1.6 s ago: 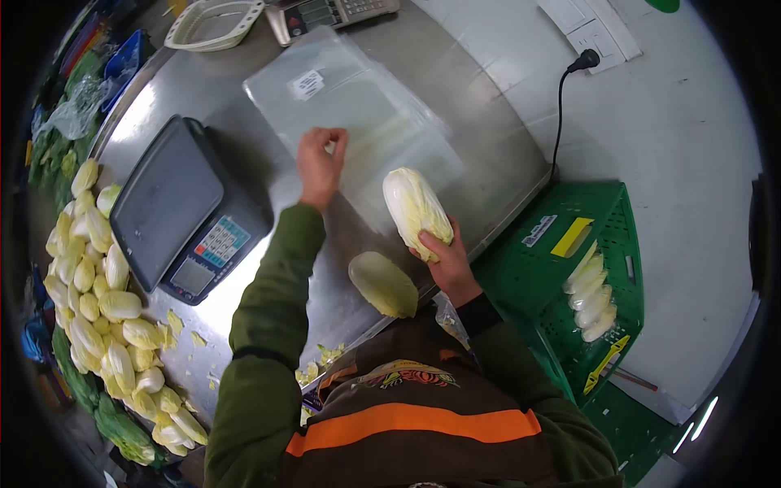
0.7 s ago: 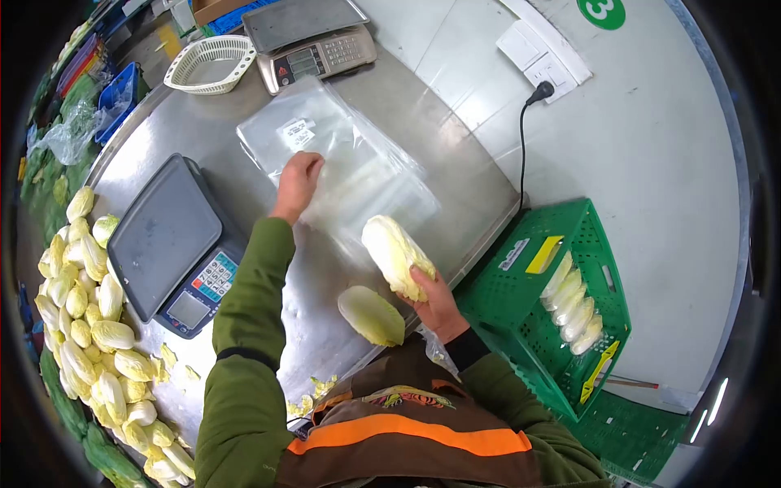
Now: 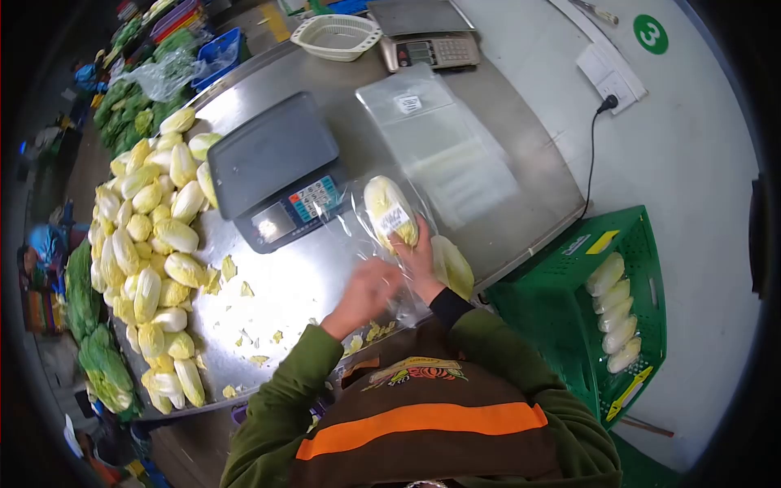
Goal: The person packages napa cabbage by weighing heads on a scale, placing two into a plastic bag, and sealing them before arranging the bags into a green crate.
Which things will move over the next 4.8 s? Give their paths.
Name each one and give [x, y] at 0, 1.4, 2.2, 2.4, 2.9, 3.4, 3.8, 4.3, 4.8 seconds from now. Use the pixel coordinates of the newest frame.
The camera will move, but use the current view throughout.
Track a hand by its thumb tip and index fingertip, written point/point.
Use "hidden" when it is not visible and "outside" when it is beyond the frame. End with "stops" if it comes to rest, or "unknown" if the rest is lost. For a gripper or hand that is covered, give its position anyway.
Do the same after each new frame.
pale yellow napa cabbage: [389, 212] [368, 241] stops
yellow-green napa cabbage: [451, 266] [467, 294] [374, 262] [372, 260] [353, 290] [380, 291] [385, 299] stops
clear labeled plastic bag: [386, 222] [414, 241] [373, 270] [362, 272] [347, 314] [362, 324] [374, 340] [372, 341] [379, 339]
left hand: [399, 283]/[398, 273] [414, 250]/[405, 218] [407, 298]/[406, 292] [391, 308]/[391, 300] [389, 357]/[389, 351] [353, 370]/[349, 366] [366, 380]/[368, 385] [361, 380]/[371, 380] [379, 384]/[387, 382]
right hand: [388, 238]/[410, 213] [481, 315]/[468, 289] [398, 277]/[386, 273] [379, 273]/[376, 265] [354, 321]/[365, 293] [376, 340]/[379, 310] [427, 385]/[430, 375] [370, 396]/[370, 393] [399, 401]/[398, 397]

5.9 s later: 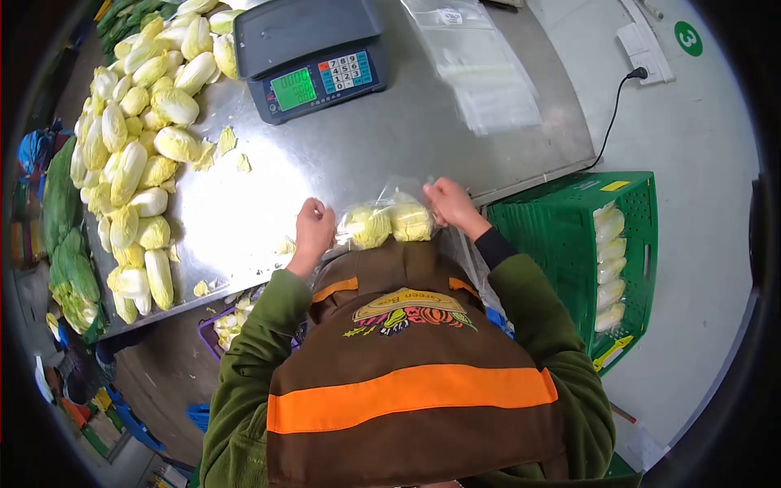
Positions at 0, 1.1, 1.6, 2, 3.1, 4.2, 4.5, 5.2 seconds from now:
pale yellow napa cabbage: [367, 226] [614, 227] hidden hidden hidden hidden hidden hidden
yellow-green napa cabbage: [410, 220] [633, 268] [590, 227] hidden hidden hidden hidden hidden
clear labeled plastic bag: [387, 220] [639, 253] [593, 225] hidden hidden hidden hidden hidden
broad white-green napa cabbage: hidden hidden hidden hidden [245, 183] [303, 179] [333, 176] [397, 171]
plump yellow-white napa cabbage: hidden hidden hidden [126, 177] [126, 177] [120, 204] [232, 89] [293, 34]
left hand: [332, 209]/[325, 214] [647, 236]/[635, 222] [600, 291]/[610, 284] [338, 186]/[336, 176] [165, 213]/[151, 229] [103, 235]/[112, 195] [205, 99]/[201, 83] [178, 87]/[147, 98]
right hand: [425, 188]/[432, 199] [646, 270]/[637, 262] [601, 235]/[573, 237] [620, 204]/[627, 208] [252, 167]/[254, 181] [319, 161]/[304, 178] [343, 165]/[333, 174] [407, 165]/[393, 173]

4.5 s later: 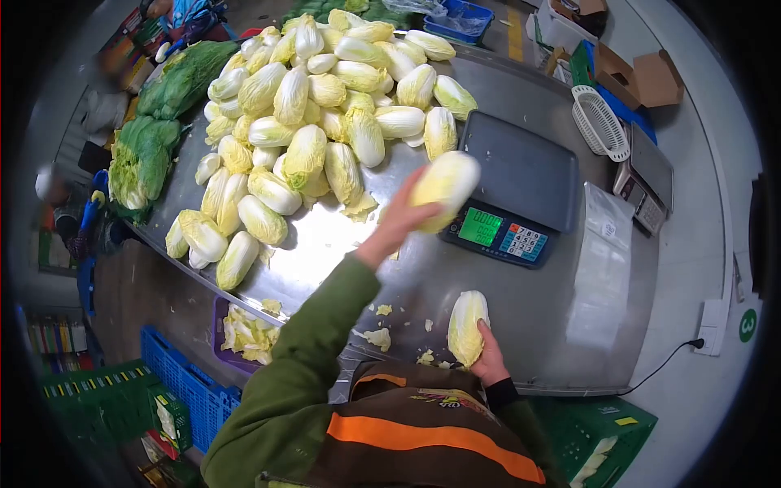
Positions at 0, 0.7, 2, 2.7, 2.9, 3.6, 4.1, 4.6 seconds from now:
broad white-green napa cabbage: [467, 327] [508, 350] [492, 337] [416, 323] [399, 315] [396, 306] stops
plump yellow-white napa cabbage: [443, 192] [506, 171] [506, 171] [509, 164] [506, 161] [563, 378] [578, 356] [561, 353]
long yellow-white napa cabbage: [366, 137] [364, 141] [552, 231] [553, 198] stops
clear labeled plastic bag: hidden [610, 251] [610, 251] [610, 251] [610, 251] [606, 256] [614, 310] [606, 319]
left hand: [437, 205]/[430, 170] [378, 119]/[343, 100] [495, 327]/[476, 296] [426, 325]/[432, 291] [407, 318]/[417, 289] [597, 273]/[596, 269] [598, 318]/[597, 316] [576, 341]/[578, 337]
right hand: [479, 322]/[463, 318] [517, 348]/[501, 343] [546, 228]/[564, 218] [508, 191]/[538, 163] [498, 180]/[539, 160] [579, 394]/[565, 374] [585, 375]/[582, 354] [548, 369]/[574, 359]

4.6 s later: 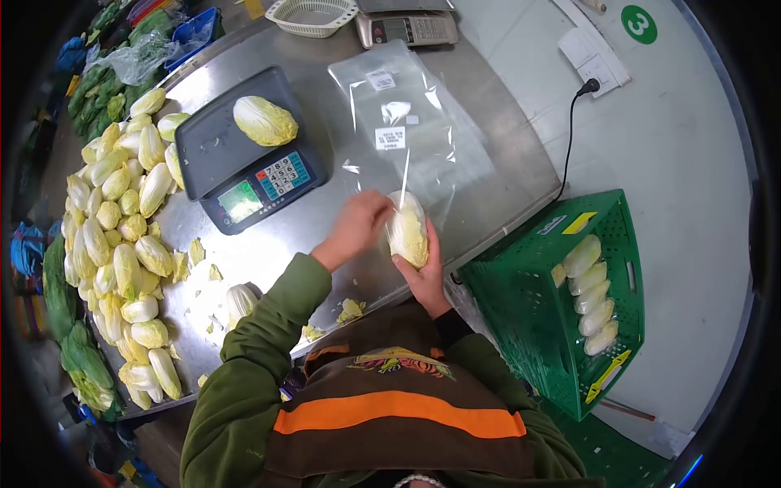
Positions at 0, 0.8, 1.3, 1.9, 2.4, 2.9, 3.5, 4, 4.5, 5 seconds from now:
plump yellow-white napa cabbage: [408, 229] [376, 239] [357, 226] [344, 244] [344, 244] [344, 244] [345, 285] [346, 312] [361, 282] [618, 315]
clear labeled plastic bag: [398, 165] [378, 238] [355, 250] [347, 268] [348, 265] [352, 261] [347, 296] [348, 310] [363, 279] [621, 316]
left hand: [389, 212]/[389, 206] [371, 316]/[336, 261] [314, 288]/[317, 279] [314, 312]/[312, 317] [315, 314]/[319, 317] [306, 313]/[306, 295] [301, 316]/[299, 314] [316, 322]/[314, 310] [339, 269]/[345, 279] [571, 295]/[571, 278]
right hand: [396, 258]/[425, 223] [364, 260]/[397, 232] [344, 242]/[376, 213] [333, 327]/[335, 322] [318, 329]/[319, 324] [459, 365]/[465, 353] [413, 321]/[412, 323] [384, 305]/[390, 296] [390, 295]/[384, 285] [605, 327]/[615, 316]

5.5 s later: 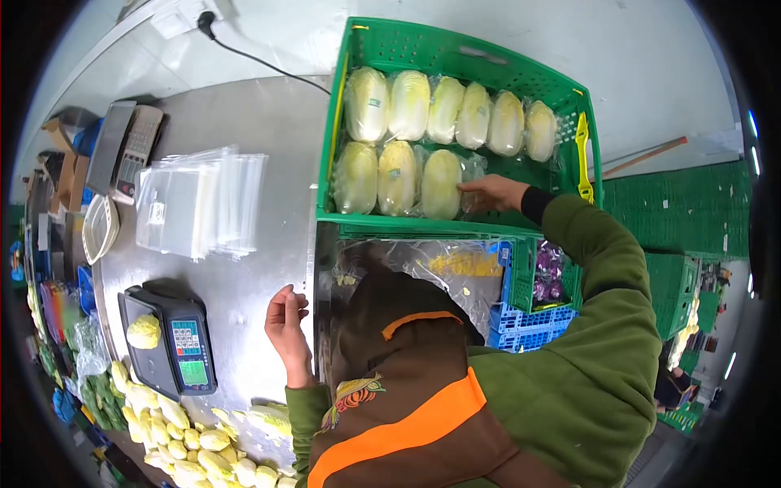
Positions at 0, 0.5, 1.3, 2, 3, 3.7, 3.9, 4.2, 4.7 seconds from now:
long yellow-white napa cabbage: [144, 331] [144, 331] [142, 337] [196, 335] [255, 235] [231, 263] [231, 288] [235, 341] [237, 369]
large yellow-green napa cabbage: [214, 462] [214, 462] [214, 462] [168, 419] [144, 337] stops
clear labeled plastic bag: [177, 210] [177, 210] [177, 210] [177, 210] [174, 212] [206, 257] [200, 282] [223, 310] [243, 372]
left hand: [290, 296]/[291, 288] [271, 337]/[273, 330] [247, 444]/[249, 449] [166, 432]/[166, 418] [186, 222]/[187, 220] [235, 278]/[236, 273] [241, 319]/[213, 306] [251, 348]/[251, 341] [269, 403]/[232, 410]
right hand: [459, 189]/[459, 196] [404, 178]/[407, 169] [148, 340]/[120, 318] [182, 322]/[193, 336] [260, 236]/[261, 231] [254, 293]/[238, 252] [244, 301]/[238, 275] [238, 336]/[238, 328] [254, 375]/[235, 347]

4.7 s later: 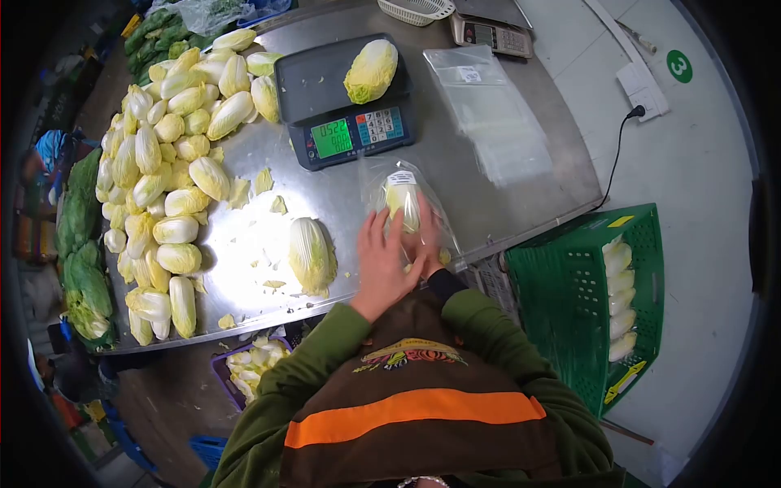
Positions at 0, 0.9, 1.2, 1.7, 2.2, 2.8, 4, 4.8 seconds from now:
long yellow-white napa cabbage: [403, 201] [414, 233] [409, 236] [411, 242] [411, 242] [415, 244] [420, 259] [421, 256]
clear labeled plastic bag: [406, 210] [417, 253] [412, 265] [413, 273] [419, 272] [423, 268] [431, 261] [429, 257]
left hand: [421, 256]/[397, 211] [396, 288]/[384, 280] [395, 310]/[389, 301] [391, 320]/[393, 328] [396, 321]/[402, 326] [401, 314]/[403, 314] [372, 274]/[405, 247] [376, 238]/[373, 235]
right hand: [394, 222]/[417, 191] [400, 247]/[427, 218] [404, 264]/[420, 227] [411, 326]/[411, 320] [417, 339]/[418, 334] [468, 279]/[461, 276] [435, 276]/[428, 246] [444, 246]/[443, 245]

